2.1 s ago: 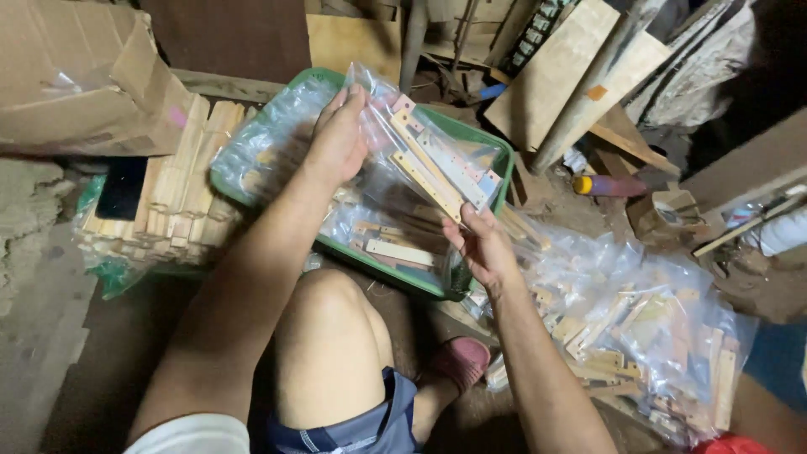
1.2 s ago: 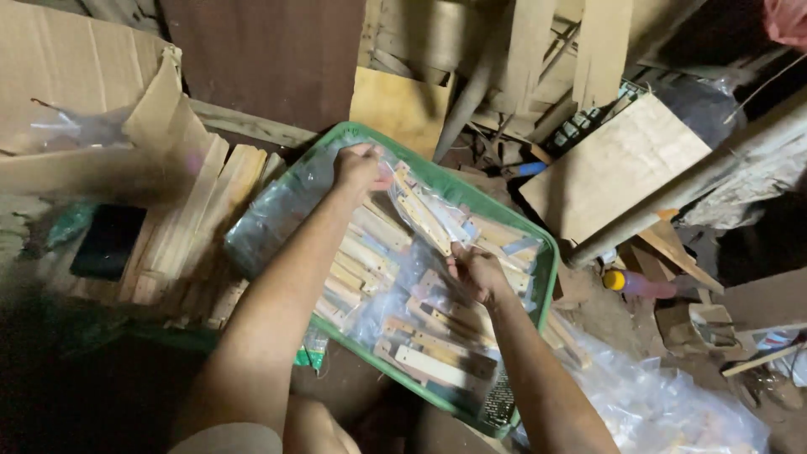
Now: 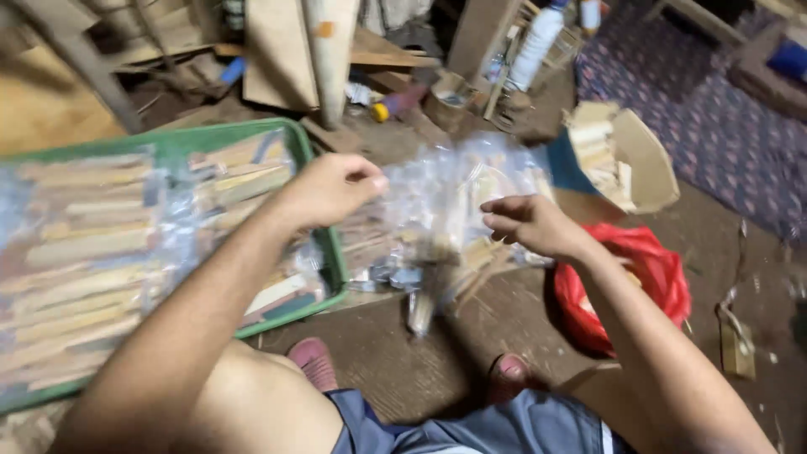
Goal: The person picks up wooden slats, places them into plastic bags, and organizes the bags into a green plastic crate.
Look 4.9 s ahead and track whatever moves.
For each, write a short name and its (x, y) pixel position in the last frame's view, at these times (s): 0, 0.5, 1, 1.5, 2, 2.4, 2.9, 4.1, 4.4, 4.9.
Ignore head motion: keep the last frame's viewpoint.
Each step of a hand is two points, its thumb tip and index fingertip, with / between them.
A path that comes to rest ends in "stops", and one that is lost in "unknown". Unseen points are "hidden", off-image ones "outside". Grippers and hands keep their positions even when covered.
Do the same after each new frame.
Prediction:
clear plastic bag of wooden slats: (472, 271) (472, 271) (489, 264) (523, 251) (623, 182) (700, 175) (682, 184) (682, 185) (697, 194) (704, 195)
left hand: (377, 192)/(379, 183) (509, 210)/(502, 203) (525, 197)/(515, 190) (526, 246)/(520, 224) (551, 177)/(512, 213) (602, 235)/(601, 216) (578, 254)/(580, 222) (574, 265)/(569, 227) (565, 268)/(578, 233) (588, 270)/(585, 250)
right hand: (490, 220)/(486, 212) (528, 244)/(531, 240) (516, 250)/(520, 255) (536, 249)/(539, 256) (694, 150)/(677, 163) (789, 111)/(754, 128) (762, 120)/(726, 135) (789, 129)/(755, 145) outside/(783, 152) (805, 155)/(769, 168)

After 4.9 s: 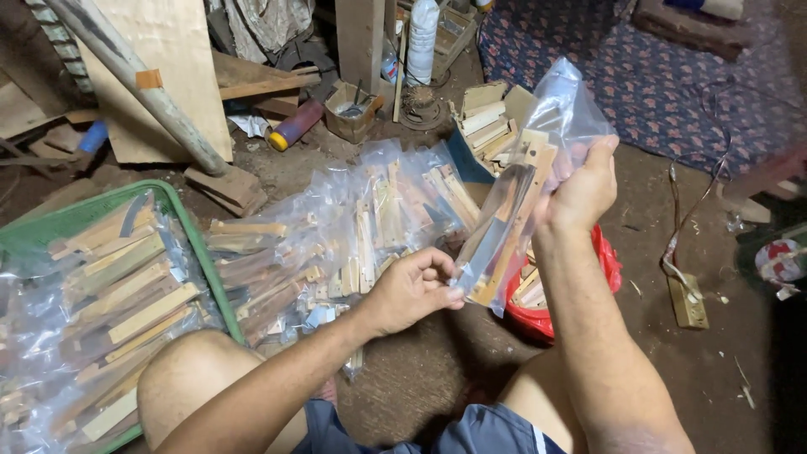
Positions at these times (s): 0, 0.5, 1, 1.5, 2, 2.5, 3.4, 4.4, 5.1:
clear plastic bag of wooden slats: (517, 208) (450, 226) (439, 243) (449, 270) (453, 274) (449, 285) (460, 273) (458, 275) (451, 273)
short wooden slat: hidden hidden hidden hidden hidden (550, 261) (543, 232) hidden hidden
left hand: (458, 295)/(455, 272) (433, 227)/(412, 173) (433, 226)/(440, 223) (439, 250)/(436, 269) (440, 280)/(434, 259) (446, 267)/(446, 270) (450, 256)/(452, 267) (450, 259)/(451, 258) (449, 257)/(450, 257)
right hand: (622, 135)/(595, 155) (484, 157)/(470, 179) (467, 212)/(461, 207) (459, 263)/(474, 272) (475, 266)/(477, 271) (556, 256)/(555, 258) (580, 213)/(584, 215) (499, 261)/(492, 258) (540, 263)/(543, 262)

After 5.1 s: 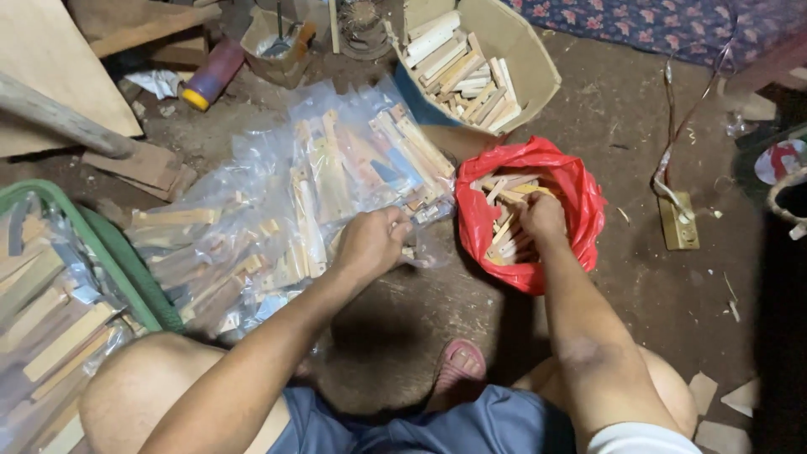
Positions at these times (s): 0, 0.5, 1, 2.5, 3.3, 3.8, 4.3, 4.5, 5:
clear plastic bag of wooden slats: (410, 248) (418, 244) (415, 250) (376, 135) (356, 114) (362, 124) (351, 117) (360, 111) (359, 100)
short wooden slat: (514, 202) (482, 191) (411, 235) hidden hidden hidden hidden hidden hidden
pale wooden slat: hidden hidden hidden hidden (481, 60) (373, 82) hidden hidden hidden
left hand: (405, 231)/(408, 228) (399, 227)/(405, 242) (411, 232)/(414, 236) (344, 90)/(350, 87) (331, 83)/(338, 84) (340, 87)/(345, 89) (329, 82)/(335, 77) (330, 76)/(339, 73) (332, 63)/(341, 62)
right hand: (520, 205)/(523, 202) (526, 170)/(530, 160) (412, 243)/(411, 232) (508, 39)/(504, 42) (479, 77)/(490, 94) (409, 72)/(405, 56) outside (490, 97)/(498, 96) (460, 130)/(479, 121)

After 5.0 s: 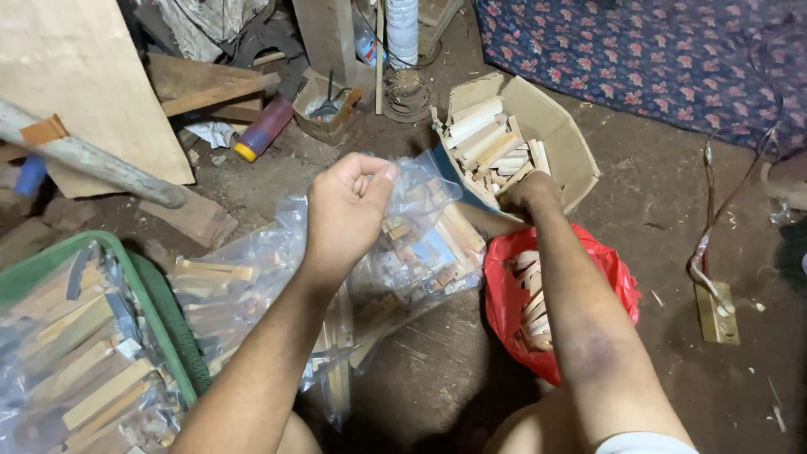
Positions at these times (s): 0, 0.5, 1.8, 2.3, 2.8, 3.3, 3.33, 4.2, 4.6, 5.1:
clear plastic bag of wooden slats: (410, 208) (397, 218) (335, 349) (313, 371) (312, 390) (291, 384) (290, 379) (348, 400) (259, 323) outside
left hand: (388, 174)/(396, 171) (380, 180)/(386, 176) (319, 370)/(273, 246) outside/(335, 389) outside/(292, 404) (350, 442)/(305, 378) (352, 443)/(307, 377) outside/(355, 402) (281, 413)/(253, 358) outside
right hand: (500, 210)/(519, 200) (549, 146)/(551, 151) (344, 275)/(343, 289) (313, 400)/(299, 278) (381, 411)/(319, 274) (470, 440)/(293, 332) (397, 434)/(297, 310) (364, 295)/(358, 292) (310, 398)/(310, 351) (179, 433)/(184, 411)

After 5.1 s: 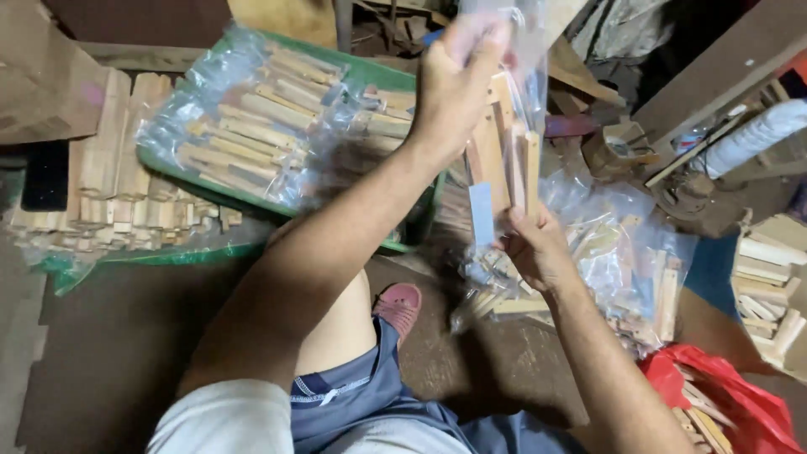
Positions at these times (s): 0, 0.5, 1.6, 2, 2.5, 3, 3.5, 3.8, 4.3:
clear plastic bag of wooden slats: (504, 151) (378, 149) (390, 175) stops
clear plastic bag of wooden slats: (485, 303) (485, 303) (485, 303) (485, 303) (538, 327) (520, 332) (524, 327) (530, 328) (530, 339)
left hand: (501, 41)/(512, 29) (320, 104)/(326, 104) (601, 225)/(593, 213) (602, 245)/(589, 236) (606, 292)/(599, 292) (579, 322)/(575, 321) (587, 314)/(581, 314) stops
right hand: (516, 211)/(510, 206) (417, 155)/(429, 156) (610, 262)/(622, 266) (604, 291)/(604, 290) (608, 322)/(618, 328) (609, 332)/(607, 340) (612, 314)/(615, 351) (610, 330)/(616, 336) (607, 362)/(621, 362)

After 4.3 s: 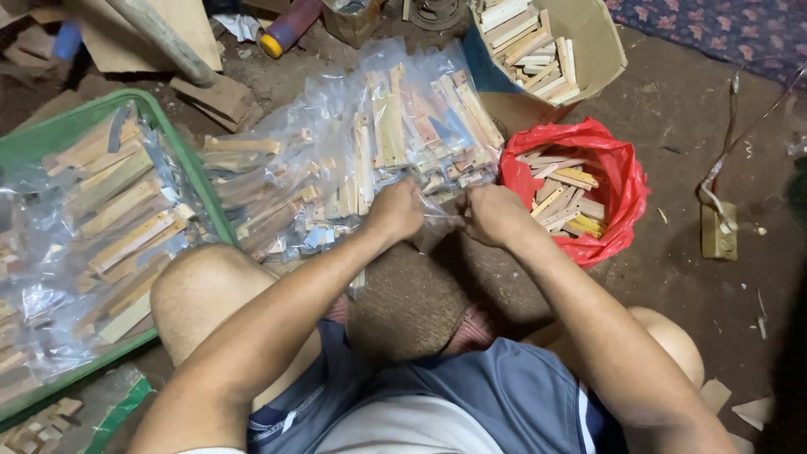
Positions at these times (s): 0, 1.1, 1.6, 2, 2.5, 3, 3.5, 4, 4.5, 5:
clear plastic bag of wooden slats: (436, 221) (450, 223) (470, 226) (462, 223) (461, 220) (455, 201) (494, 218) (479, 213) stops
short wooden slat: hidden hidden hidden (562, 178) (474, 193) hidden hidden hidden hidden hidden
short wooden slat: hidden hidden hidden hidden hidden hidden hidden (554, 158) (484, 195) hidden
left hand: (421, 204)/(420, 205) (434, 219)/(435, 207) (465, 204)/(447, 216) (455, 206)/(445, 212) (449, 203)/(443, 209) (441, 200)/(434, 206) (500, 195)/(494, 202) (463, 191)/(459, 194) (470, 185)/(463, 192) (471, 189)/(463, 195)
right hand: (458, 227)/(470, 216) (515, 172)/(518, 169) (543, 192)/(563, 201) (578, 158)/(582, 166) (498, 191)/(497, 174) (529, 143)/(532, 159) (546, 166)/(556, 178) (586, 134)/(586, 135) (500, 193)/(502, 180) (490, 205)/(512, 183)

